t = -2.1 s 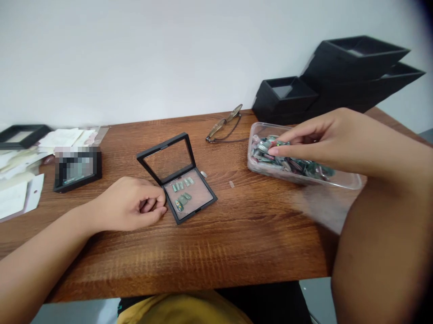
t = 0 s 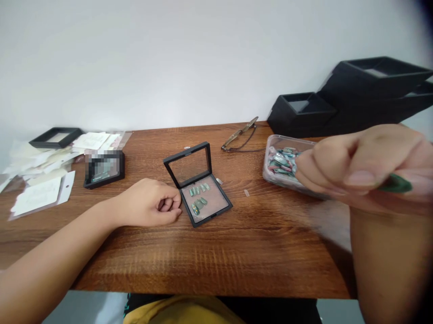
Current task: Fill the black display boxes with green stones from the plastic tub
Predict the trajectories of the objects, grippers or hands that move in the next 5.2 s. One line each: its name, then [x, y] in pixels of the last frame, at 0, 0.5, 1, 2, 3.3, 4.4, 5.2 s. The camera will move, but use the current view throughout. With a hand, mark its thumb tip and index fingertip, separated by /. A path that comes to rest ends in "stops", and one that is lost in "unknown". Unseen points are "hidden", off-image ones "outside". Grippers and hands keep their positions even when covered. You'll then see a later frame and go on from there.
green stone with pink spot: [394, 184] [363, 122] [336, 127] [325, 125] [244, 180] [210, 201] [209, 197]
left hand: [174, 211]/[169, 213] [174, 211]/[172, 212] [177, 210]/[172, 212] [179, 210]/[172, 212] [166, 182]/[169, 197] [186, 197]/[180, 205] [188, 200]/[180, 207]
right hand: [386, 179]/[354, 181] [357, 110]/[325, 133] [316, 121]/[330, 139] [314, 115]/[320, 139] [249, 172]/[257, 184] [219, 203]/[218, 198] [214, 197]/[219, 199]

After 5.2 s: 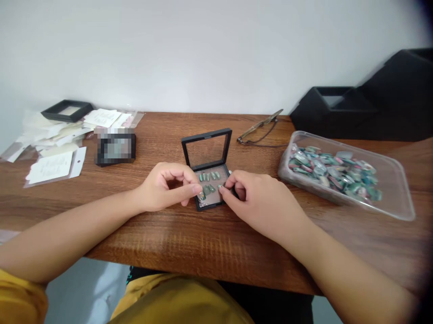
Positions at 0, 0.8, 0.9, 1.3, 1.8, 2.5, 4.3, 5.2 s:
slim green stone: hidden hidden hidden [333, 161] [431, 125] outside outside hidden
left hand: [203, 188]/[193, 194] [201, 194]/[189, 199] [201, 197]/[189, 201] [201, 198]/[189, 201] [201, 200]/[189, 203] [204, 203]/[191, 206] [205, 208]/[189, 208] [207, 214]/[196, 213]
right hand: [226, 189]/[230, 191] [342, 152]/[346, 154] [336, 159]/[337, 158] [337, 165]/[334, 165] [432, 124]/[413, 124] outside/[413, 95] outside/[395, 182] unknown

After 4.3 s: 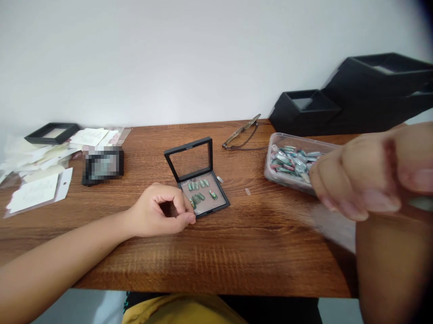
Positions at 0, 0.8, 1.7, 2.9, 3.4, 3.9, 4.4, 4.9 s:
left hand: [194, 218]/[177, 221] [196, 225]/[185, 225] [199, 233]/[189, 233] [199, 237]/[189, 236] [198, 232]/[190, 234] [196, 233]/[190, 234] [195, 230]/[189, 232] [194, 230]/[189, 230]

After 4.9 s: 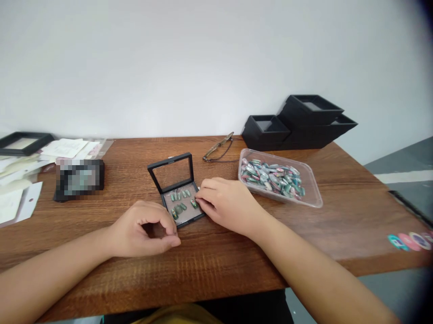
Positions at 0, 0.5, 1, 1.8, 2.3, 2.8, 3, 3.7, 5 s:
green stone with pink spot: [194, 203] [194, 203] [194, 203] [196, 204] [195, 203] [194, 204] [194, 204] [193, 204] [187, 209]
left hand: [176, 239]/[171, 240] [175, 238]/[171, 240] [169, 215]/[165, 222] [170, 223]/[168, 227] [172, 227]/[168, 231] [172, 229]/[169, 239] [169, 225]/[162, 241] [161, 210]/[138, 224] [165, 216]/[140, 229]
right hand: [200, 199]/[200, 201] [198, 200]/[202, 205] [198, 203]/[201, 207] [198, 202]/[199, 206] [198, 201]/[203, 206] [197, 200]/[202, 207] [199, 198]/[203, 205] [198, 202]/[197, 202] [193, 208]/[190, 209]

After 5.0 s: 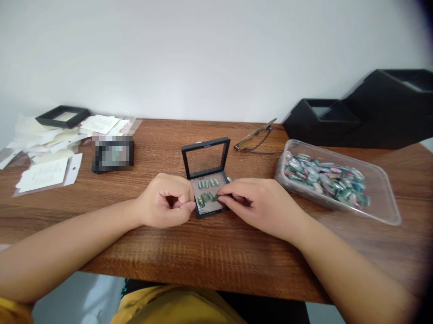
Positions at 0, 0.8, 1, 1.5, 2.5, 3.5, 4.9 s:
left hand: [197, 202]/[171, 211] [198, 203]/[172, 212] [198, 203]/[173, 212] [200, 203]/[177, 213] [200, 206]/[178, 216] [201, 210]/[183, 220] [181, 170]/[158, 184]
right hand: [222, 197]/[218, 198] [229, 197]/[218, 202] [232, 197]/[220, 201] [224, 199]/[219, 198] [219, 201]/[213, 193] [227, 193]/[221, 192] [226, 191]/[224, 190]

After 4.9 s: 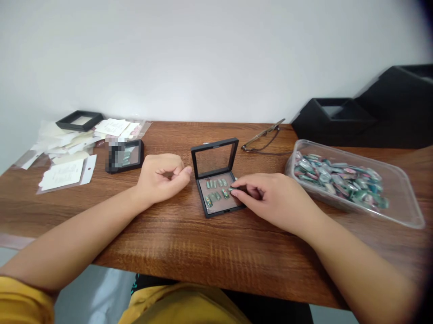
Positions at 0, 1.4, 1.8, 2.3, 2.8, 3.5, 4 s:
slim green stone: [231, 190] [224, 195] [224, 195] [224, 195] [224, 195] hidden hidden
left hand: [191, 169]/[169, 183] [178, 164]/[173, 164] [186, 162]/[179, 162] [202, 174]/[193, 162] [194, 166]/[196, 157] [192, 179]/[205, 177] [201, 203]/[212, 184]
right hand: [235, 191]/[232, 190] [230, 180]/[239, 190] [228, 184]/[233, 187] [228, 190]/[233, 191] [236, 182]/[239, 185] [229, 170]/[228, 175] [213, 200]/[223, 201]

